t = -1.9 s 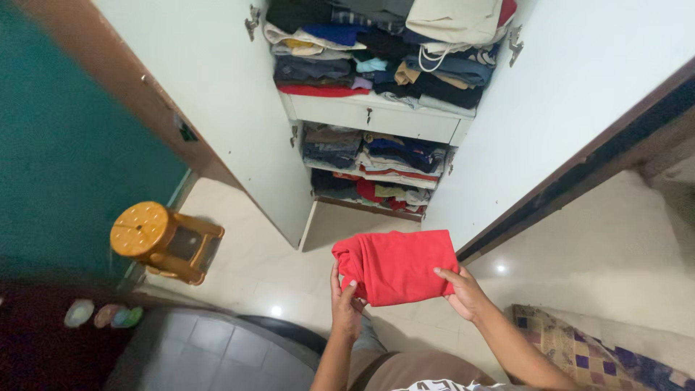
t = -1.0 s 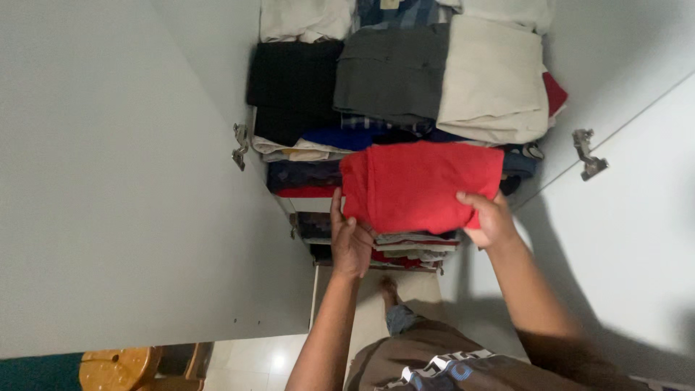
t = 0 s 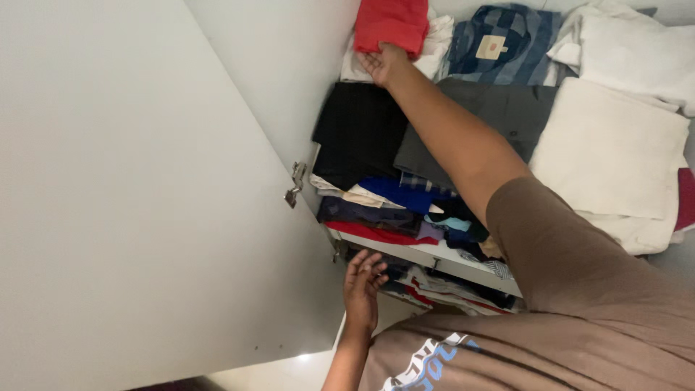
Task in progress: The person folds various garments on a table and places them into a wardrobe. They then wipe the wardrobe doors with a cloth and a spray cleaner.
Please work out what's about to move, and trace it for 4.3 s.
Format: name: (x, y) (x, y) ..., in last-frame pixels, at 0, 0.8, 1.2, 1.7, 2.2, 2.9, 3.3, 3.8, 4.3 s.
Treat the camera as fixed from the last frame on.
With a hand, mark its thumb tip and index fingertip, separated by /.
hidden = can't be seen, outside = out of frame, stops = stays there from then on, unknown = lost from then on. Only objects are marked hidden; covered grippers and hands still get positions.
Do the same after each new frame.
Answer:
folded red garment: (391, 24) (378, 47) stops
left hand: (366, 266)/(366, 252) (352, 311)/(358, 300) (391, 360)/(395, 346) outside outside outside outside outside outside
right hand: (379, 36)/(365, 43) (415, 312)/(406, 301) (470, 380)/(452, 360) outside outside outside outside outside outside

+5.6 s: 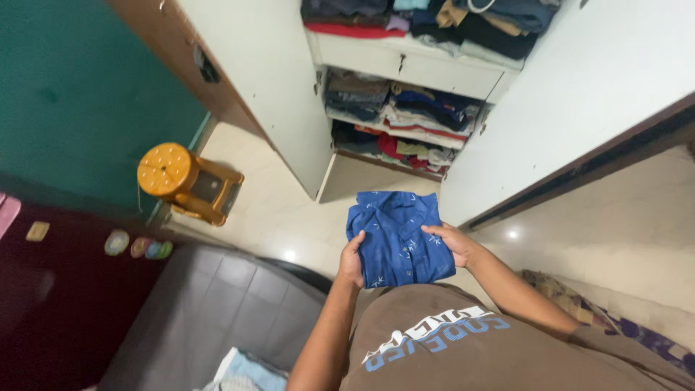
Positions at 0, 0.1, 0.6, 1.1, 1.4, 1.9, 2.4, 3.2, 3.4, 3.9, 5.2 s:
blue printed shirt: (400, 239) (405, 225) (402, 182) (386, 74) outside outside outside outside hidden hidden hidden
left hand: (364, 231)/(383, 229) (370, 216)/(387, 214) (364, 168)/(378, 169) (335, 69)/(352, 71) (339, 55)/(359, 52) (327, 41)/(343, 37) (331, 53)/(344, 51) (368, 97)/(383, 102) (378, 100)/(394, 107) (363, 131)/(375, 132) (280, 382)/(278, 377)
right hand: (423, 228)/(410, 224) (427, 218)/(416, 212) (424, 176)/(419, 164) (407, 63)/(409, 57) outside outside outside (399, 98)/(412, 86) (401, 103)/(413, 96) (408, 114)/(408, 101) (290, 319)/(285, 318)

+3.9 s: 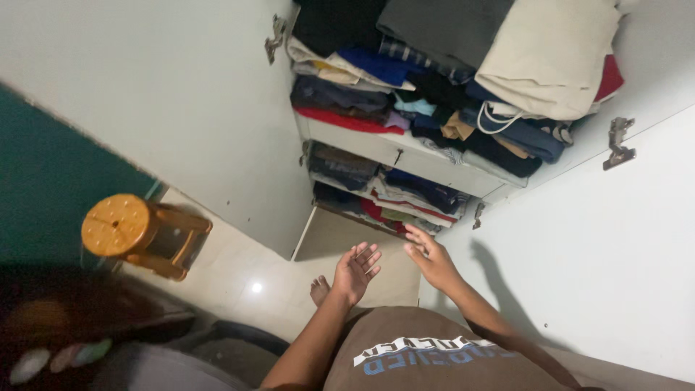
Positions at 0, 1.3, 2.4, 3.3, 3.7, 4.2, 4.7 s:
left hand: (353, 248)/(366, 244) outside outside outside outside outside outside
right hand: (408, 248)/(408, 227) outside outside outside outside outside outside

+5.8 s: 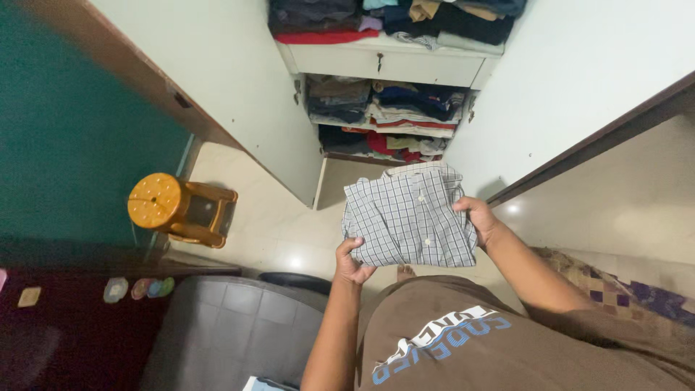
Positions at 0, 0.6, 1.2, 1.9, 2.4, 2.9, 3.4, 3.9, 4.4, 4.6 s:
grey checked shirt: (409, 217) (425, 174) (408, 94) outside outside outside outside stops
left hand: (359, 240)/(372, 216) (368, 161)/(384, 150) (332, 60)/(353, 58) outside outside (339, 19)/(349, 21) (339, 29)/(347, 31) (343, 23)/(352, 27) (328, 32)/(338, 33) (331, 32)/(342, 33)
right hand: (457, 203)/(429, 203) (482, 122)/(438, 113) (417, 35)/(390, 22) outside outside outside outside outside outside outside

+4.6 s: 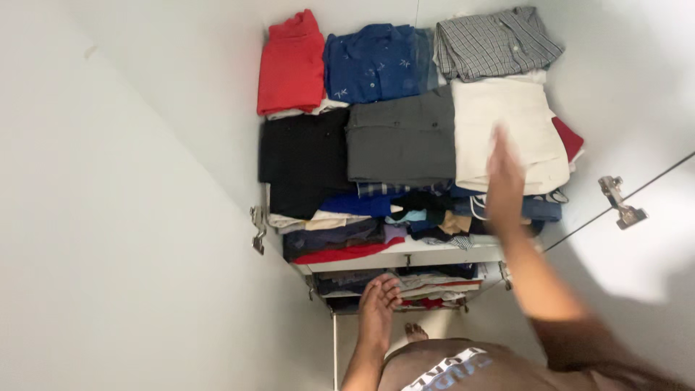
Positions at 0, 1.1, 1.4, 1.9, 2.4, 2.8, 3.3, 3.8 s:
left hand: (377, 284)/(386, 277) outside/(436, 368) outside outside outside outside outside outside
right hand: (497, 159)/(496, 137) outside/(497, 372) outside outside outside outside outside outside

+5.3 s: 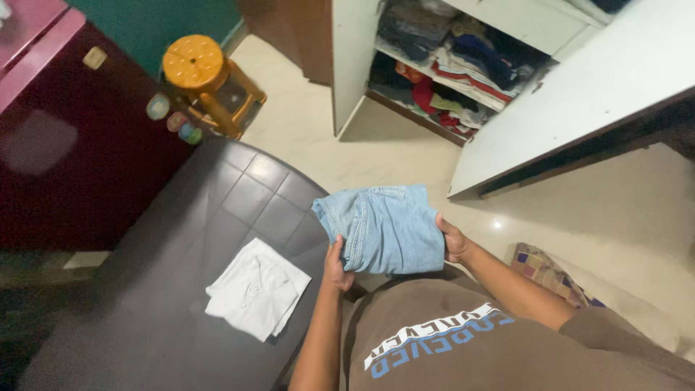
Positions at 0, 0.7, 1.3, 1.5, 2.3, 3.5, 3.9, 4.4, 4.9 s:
folded light blue jeans: (383, 229) (460, 176) (458, 145) (461, 104) outside outside hidden hidden hidden
left hand: (339, 236)/(348, 226) (443, 165)/(434, 152) (432, 121)/(442, 125) (429, 75)/(441, 79) outside outside (427, 15)/(423, 9) (422, 68)/(413, 62) (403, 158)/(394, 155)
right hand: (443, 211)/(408, 214) (506, 171)/(488, 171) (499, 136)/(481, 144) (499, 98)/(488, 102) outside outside (480, 1)/(463, 13) (499, 36)/(475, 44) (463, 118)/(440, 128)

